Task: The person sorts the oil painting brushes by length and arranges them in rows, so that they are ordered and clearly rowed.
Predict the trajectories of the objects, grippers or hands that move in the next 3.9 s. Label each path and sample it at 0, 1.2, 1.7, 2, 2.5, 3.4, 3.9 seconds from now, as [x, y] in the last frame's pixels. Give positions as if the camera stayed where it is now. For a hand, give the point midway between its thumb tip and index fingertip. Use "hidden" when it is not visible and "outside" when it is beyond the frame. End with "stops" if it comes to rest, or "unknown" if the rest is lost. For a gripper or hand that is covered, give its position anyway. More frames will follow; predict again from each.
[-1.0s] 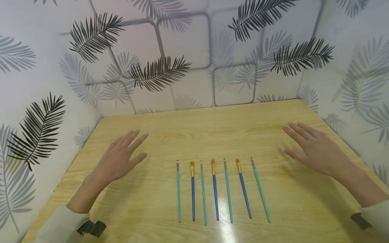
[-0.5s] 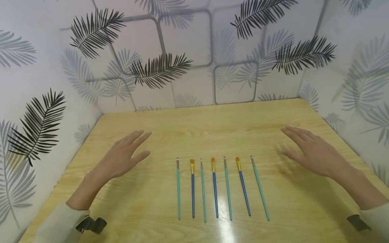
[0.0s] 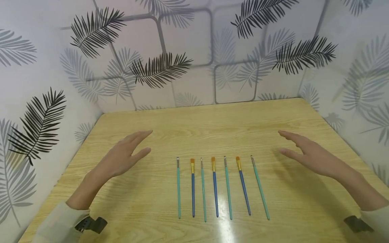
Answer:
left hand: [155, 138] [166, 142] [171, 146] [173, 148] [174, 149] [175, 155] [179, 160]
right hand: [275, 139] [271, 144] [268, 145] [266, 145] [264, 148] [259, 153] [255, 155]

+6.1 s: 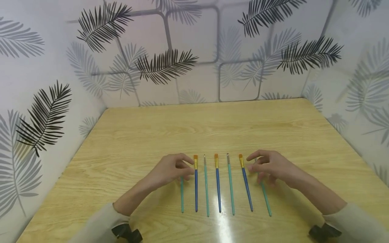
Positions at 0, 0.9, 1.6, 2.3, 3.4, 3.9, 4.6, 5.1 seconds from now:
left hand: [195, 164] [197, 168] [198, 171] [199, 174] [201, 174] [200, 173] [199, 173] [201, 168]
right hand: [245, 161] [242, 165] [241, 168] [242, 168] [241, 171] [243, 170] [245, 170] [246, 165]

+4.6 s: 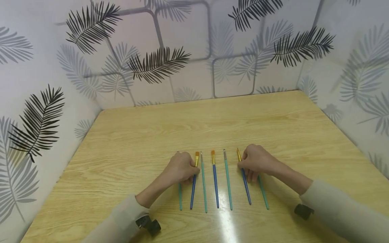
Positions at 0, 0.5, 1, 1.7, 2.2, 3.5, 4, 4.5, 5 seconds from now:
blue flat paintbrush: [194, 180] [194, 176] [193, 171] [196, 163] [194, 156] [193, 140] [192, 135] [194, 131] [195, 127]
blue flat paintbrush: [244, 176] [243, 174] [243, 170] [242, 162] [240, 155] [235, 141] [232, 138] [229, 132] [224, 127]
left hand: [195, 170] [197, 165] [196, 157] [198, 150] [196, 143] [193, 129] [192, 125] [194, 120] [195, 118]
right hand: [240, 165] [241, 161] [238, 156] [236, 149] [234, 142] [229, 131] [228, 128] [224, 124] [220, 120]

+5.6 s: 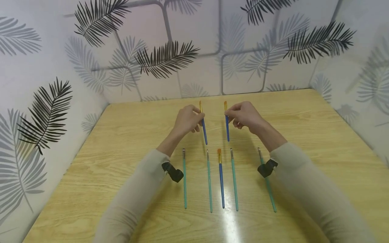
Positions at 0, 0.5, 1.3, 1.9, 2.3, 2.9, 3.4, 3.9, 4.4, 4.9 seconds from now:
blue flat paintbrush: [227, 121] [226, 120] [223, 121] [218, 122] [217, 124] stops
left hand: [202, 114] [204, 114] [204, 115] [205, 117] [207, 119] [207, 120] [207, 121] [207, 123] [205, 124] [203, 123]
right hand: [224, 115] [223, 115] [221, 116] [216, 117] [216, 119] [217, 121] [215, 122] [215, 121] [218, 122] [219, 119]

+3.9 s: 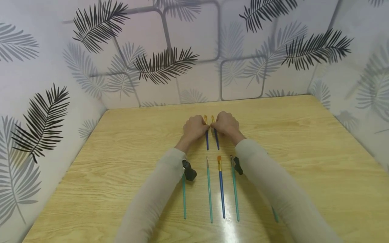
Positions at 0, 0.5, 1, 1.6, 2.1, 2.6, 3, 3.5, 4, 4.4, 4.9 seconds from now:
left hand: [206, 128] [205, 129] [203, 129] [205, 125] [208, 128] [209, 131] [206, 133] [205, 136] [204, 137] [204, 141] [203, 147]
right hand: [214, 126] [217, 128] [218, 124] [222, 123] [223, 126] [223, 130] [224, 132] [227, 134] [230, 137] [232, 141] [234, 146]

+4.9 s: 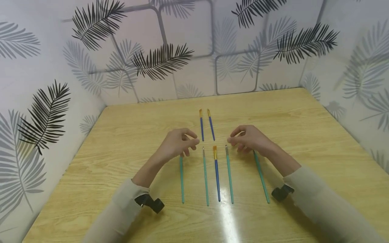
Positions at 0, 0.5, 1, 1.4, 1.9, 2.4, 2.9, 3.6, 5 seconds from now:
teal fine-tipped paintbrush: [205, 176] [205, 176] [205, 176] [205, 176] [205, 176] [205, 176] [206, 175] [205, 174] [197, 171]
teal small-headed paintbrush: [229, 174] [229, 174] [229, 174] [229, 174] [229, 174] [229, 174] [230, 173] [231, 172] [229, 165]
left hand: [199, 138] [201, 144] [204, 149] [205, 155] [205, 160] [205, 164] [206, 166] [207, 165] [199, 159]
right hand: [228, 138] [227, 143] [227, 147] [228, 152] [227, 155] [227, 158] [226, 162] [229, 163] [226, 153]

